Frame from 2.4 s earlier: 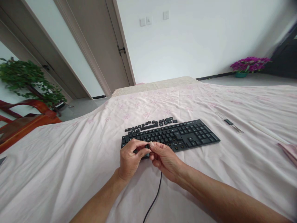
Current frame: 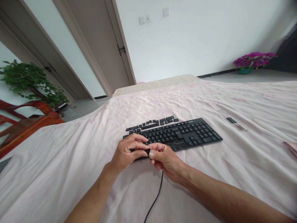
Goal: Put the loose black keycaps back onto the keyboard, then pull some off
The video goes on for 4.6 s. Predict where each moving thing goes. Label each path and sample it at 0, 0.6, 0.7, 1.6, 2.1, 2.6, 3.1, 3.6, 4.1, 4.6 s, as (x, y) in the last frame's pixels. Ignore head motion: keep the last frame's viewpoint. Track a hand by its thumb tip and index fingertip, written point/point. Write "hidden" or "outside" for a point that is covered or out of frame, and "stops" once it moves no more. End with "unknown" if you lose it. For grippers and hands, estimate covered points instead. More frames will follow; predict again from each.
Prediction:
long black keycap: (148, 151) (145, 153) (145, 153) (146, 151) (147, 146) (147, 145) (147, 146) (150, 144) (178, 140) (178, 141)
left hand: (147, 153)/(148, 149) (144, 155)/(147, 151) (144, 153)/(147, 151) (146, 152)/(145, 150) (145, 146)/(145, 145) (147, 145)/(144, 141) (145, 146)/(144, 138) (145, 145)/(146, 136) (122, 132)/(122, 130) (125, 135)/(125, 132)
right hand: (149, 154)/(147, 150) (147, 154)/(145, 154) (147, 154)/(145, 154) (147, 154)/(147, 150) (149, 148)/(148, 146) (150, 146)/(146, 146) (149, 147)/(144, 144) (153, 145)/(149, 141) (178, 137)/(175, 136) (175, 138)/(174, 137)

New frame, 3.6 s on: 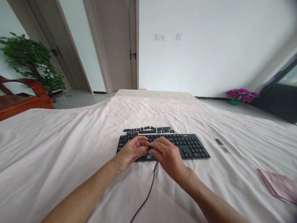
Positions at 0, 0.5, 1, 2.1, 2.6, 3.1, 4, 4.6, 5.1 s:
long black keycap: (149, 147) (173, 150) stops
left hand: (146, 147)/(146, 139) (122, 132)/(122, 129) (123, 134)/(123, 132) (123, 135)/(124, 133) stops
right hand: (153, 148)/(149, 144) (173, 147)/(171, 146) (170, 147)/(169, 146) (175, 150)/(169, 146) (175, 153)/(169, 150) (177, 148)/(169, 145) (172, 148)/(170, 149) (172, 151)/(170, 150) (175, 153)/(169, 149)

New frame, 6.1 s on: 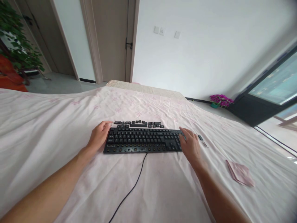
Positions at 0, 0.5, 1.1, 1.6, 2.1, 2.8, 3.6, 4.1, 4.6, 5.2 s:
wide black keycap: (117, 123) (117, 123) (117, 123) (117, 123) (117, 123) (112, 116) (113, 125) (115, 128) (116, 139) (109, 144)
left hand: (111, 125)/(112, 123) (107, 127)/(107, 123) (107, 127)/(107, 123) (105, 128)/(107, 123) (101, 121)/(100, 117) (105, 120)/(106, 114) (111, 122)/(111, 122) (107, 120)/(111, 122) (108, 124)/(111, 126) (109, 125)/(111, 127)
right hand: (181, 135)/(179, 129) (168, 145)/(160, 139) (175, 137)/(168, 131) (165, 124)/(162, 122) (127, 120)/(125, 120) (113, 119)/(112, 116) (113, 125)/(114, 124) (117, 130)/(117, 127) (120, 142)/(116, 139) (112, 146)/(111, 147)

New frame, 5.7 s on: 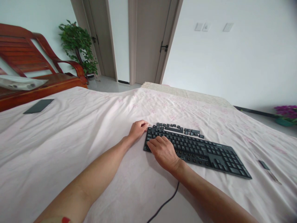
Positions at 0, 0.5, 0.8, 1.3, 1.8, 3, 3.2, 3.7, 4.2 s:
left hand: (148, 125)/(150, 126) (149, 124)/(150, 126) (149, 124)/(150, 126) (149, 124)/(150, 127) (148, 125)/(149, 127) (149, 124)/(150, 126) (149, 123)/(150, 125) (154, 121)/(153, 123) (153, 120)/(152, 122)
right hand: (151, 147)/(151, 148) (151, 146)/(150, 148) (151, 147)/(151, 149) (151, 148)/(150, 150) (152, 148)/(150, 150) (159, 123)/(159, 122) (159, 122)/(159, 122) (156, 121)/(156, 122) (156, 123)/(154, 121)

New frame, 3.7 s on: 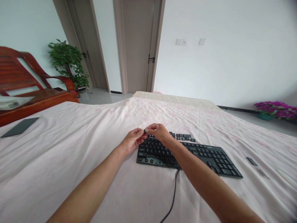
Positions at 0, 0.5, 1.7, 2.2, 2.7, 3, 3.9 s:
small black keycap: (145, 131) (144, 132) (151, 154) (150, 154) (149, 155) stops
right hand: (146, 131)/(146, 132) (146, 132)/(145, 131) (151, 156)/(152, 156) (151, 156)/(152, 160) (151, 159)/(151, 161) (151, 159)/(151, 161) (169, 141)/(165, 141)

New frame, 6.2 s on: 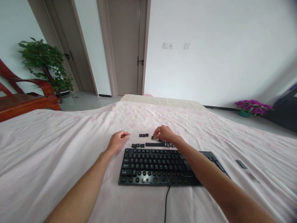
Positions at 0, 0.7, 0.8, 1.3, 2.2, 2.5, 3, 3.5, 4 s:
small black keycap: hidden (160, 140) (161, 140) (160, 136) stops
small black keycap: hidden (164, 141) (164, 141) (163, 136) stops
small black keycap: hidden hidden hidden (168, 142) (168, 141) (168, 138) (167, 135) stops
medium black keycap: hidden hidden hidden hidden hidden (177, 142) (177, 142) (176, 141) (172, 134)
left hand: (129, 136)/(129, 136) (129, 137)/(130, 136) (129, 137)/(130, 136) (129, 137)/(130, 137) (129, 138)/(130, 137) (129, 138)/(130, 137) (130, 138)/(130, 137) (130, 138)/(130, 137) (137, 143)/(137, 141)
right hand: (155, 138)/(154, 136) (161, 137)/(161, 137) (163, 140)/(163, 139) (162, 136)/(162, 136) (170, 141)/(169, 139) (169, 138)/(168, 137) (170, 134)/(169, 133) (178, 140)/(176, 140) (169, 134)/(168, 134)

